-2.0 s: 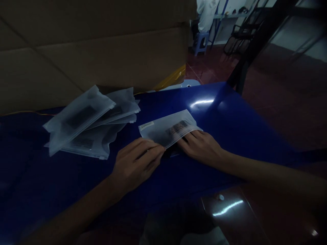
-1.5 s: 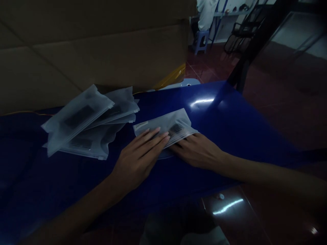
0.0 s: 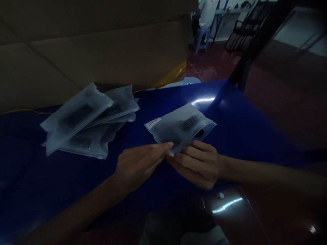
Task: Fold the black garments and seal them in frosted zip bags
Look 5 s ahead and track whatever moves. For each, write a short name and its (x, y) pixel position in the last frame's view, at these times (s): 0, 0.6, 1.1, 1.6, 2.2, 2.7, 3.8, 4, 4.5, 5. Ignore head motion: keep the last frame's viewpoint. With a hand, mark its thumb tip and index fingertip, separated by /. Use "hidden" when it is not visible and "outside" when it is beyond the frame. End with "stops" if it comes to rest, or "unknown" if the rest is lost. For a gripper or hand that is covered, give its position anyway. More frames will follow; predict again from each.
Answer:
frosted zip bag: (180, 127) (180, 125) (175, 121) (167, 119) (163, 132) (164, 137) (165, 132) (184, 113) (213, 96) (219, 97)
black garment: (183, 130) (180, 129) (175, 125) (168, 123) (164, 135) hidden hidden hidden hidden hidden
left hand: (165, 152)/(173, 146) (167, 152)/(170, 148) (156, 142)/(159, 143) (140, 137)/(144, 141) (150, 153)/(154, 140) (167, 162)/(162, 126) (164, 154)/(159, 123) (162, 153)/(159, 125) (161, 155)/(161, 129) unknown
right hand: (172, 160)/(173, 163) (173, 151)/(175, 156) (185, 131)/(185, 138) (203, 121)/(198, 126) (191, 145)/(191, 147) (171, 160)/(164, 127) (176, 140)/(170, 126) (191, 121)/(183, 110) (229, 103)/(218, 93) (172, 151)/(163, 126)

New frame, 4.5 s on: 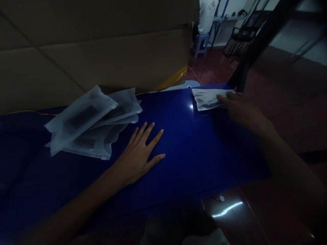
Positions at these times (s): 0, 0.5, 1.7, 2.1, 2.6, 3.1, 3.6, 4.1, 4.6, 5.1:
frosted zip bag: (80, 117) (80, 117) (80, 117) (80, 117) (80, 117) (81, 119) (84, 121) (140, 137) (141, 136) (140, 134)
right hand: (229, 106)/(219, 96) (174, 152)/(166, 128) (175, 154)/(167, 128) (175, 154)/(167, 129) (175, 153)/(167, 128) (175, 153)/(167, 129) (175, 154)/(167, 129) (177, 150)/(169, 125) (180, 148)/(178, 149) (181, 141)/(177, 142)

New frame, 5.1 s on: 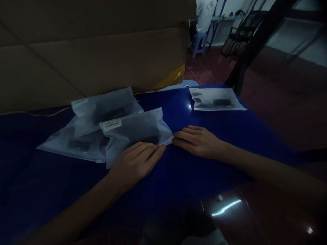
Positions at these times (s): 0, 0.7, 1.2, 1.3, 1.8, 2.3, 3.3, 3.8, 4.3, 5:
frosted zip bag: (136, 135) (136, 133) (135, 143) (135, 143) (143, 140) (154, 135) (167, 123) (169, 122) (170, 120) (170, 125)
black garment: hidden hidden hidden hidden hidden hidden hidden hidden (168, 128) (169, 138)
left hand: (155, 153)/(168, 146) (157, 149)/(164, 138) (166, 158)/(168, 156) (165, 158)/(168, 157) (160, 152)/(169, 153) (161, 150)/(165, 153) (152, 142)/(154, 137) (148, 141)/(153, 139) (140, 142)/(153, 142) (155, 146)/(161, 125)
right hand: (178, 142)/(175, 142) (179, 135)/(176, 136) (171, 157)/(172, 159) (172, 159)/(171, 159) (181, 148)/(184, 151) (178, 148)/(181, 151) (188, 133)/(189, 131) (182, 154)/(177, 150) (180, 142)/(170, 136) (179, 139)/(174, 138)

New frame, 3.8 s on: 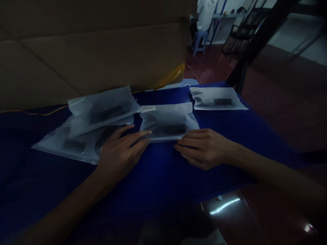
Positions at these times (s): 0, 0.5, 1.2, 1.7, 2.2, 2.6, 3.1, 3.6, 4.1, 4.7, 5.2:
frosted zip bag: (168, 122) (169, 120) (170, 125) (170, 125) (161, 119) (160, 106) stops
black garment: hidden (167, 128) (169, 139) (168, 148) (166, 156) (171, 147) (172, 147) (169, 149) (166, 145) (165, 137) (164, 136)
left hand: (147, 141)/(152, 139) (138, 143)/(152, 142) (154, 146)/(160, 125) (153, 145)/(154, 129) (143, 138)/(148, 131) (151, 145)/(155, 127) (163, 158)/(157, 122) (156, 149)/(158, 126) (150, 144)/(153, 123) (135, 136)/(137, 125) (132, 134)/(135, 130)
right hand: (181, 155)/(176, 150) (179, 143)/(169, 136) (179, 139)/(173, 139) (178, 154)/(168, 152) (175, 164)/(165, 159) (177, 159)/(168, 149) (178, 134)/(175, 134) (174, 151)/(168, 138) (196, 132)/(187, 124) (207, 120)/(194, 109) (192, 123)/(190, 118)

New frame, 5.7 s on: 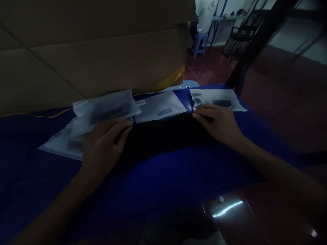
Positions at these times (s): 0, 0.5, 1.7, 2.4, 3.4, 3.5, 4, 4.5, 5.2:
black garment: (163, 137) (167, 147) (167, 156) (168, 158) (167, 153) stops
left hand: (129, 127)/(132, 124) (141, 184)/(135, 193) (142, 197)/(162, 180) (153, 184)/(165, 146) (160, 175)/(165, 141) (158, 179)/(164, 142) (162, 158)/(173, 144) (167, 182)/(175, 144) (156, 172)/(167, 148)
right hand: (195, 114)/(192, 118) (213, 164)/(212, 161) (191, 158)/(177, 160) (187, 143)/(177, 140) (182, 142)/(172, 125) (182, 142)/(173, 124) (189, 136)/(178, 124) (188, 137)/(178, 123) (194, 146)/(180, 125)

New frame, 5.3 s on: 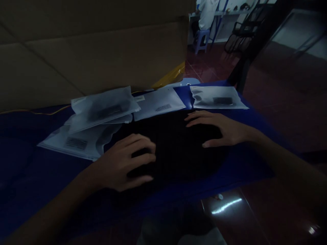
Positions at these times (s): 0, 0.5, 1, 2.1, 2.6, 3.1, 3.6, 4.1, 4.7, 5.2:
black garment: (168, 150) (168, 148) (167, 150) (167, 145) (165, 140) (165, 132) (165, 133) (167, 131) (169, 134) (174, 136)
left hand: (152, 174)/(155, 163) (141, 181)/(141, 186) (137, 184)/(133, 187) (139, 180)/(120, 182) (116, 116)/(134, 121) (127, 127)/(135, 124) (159, 163)/(164, 135) (145, 145)/(154, 128) (149, 154)/(161, 136) (151, 154)/(166, 139)
right hand: (201, 149)/(186, 128) (221, 178)/(203, 160) (224, 183)/(208, 163) (205, 143)/(204, 146) (201, 110)/(204, 118) (200, 114)/(197, 106) (183, 143)/(170, 127) (194, 125)/(185, 113) (197, 120)/(200, 114) (204, 115)/(203, 107)

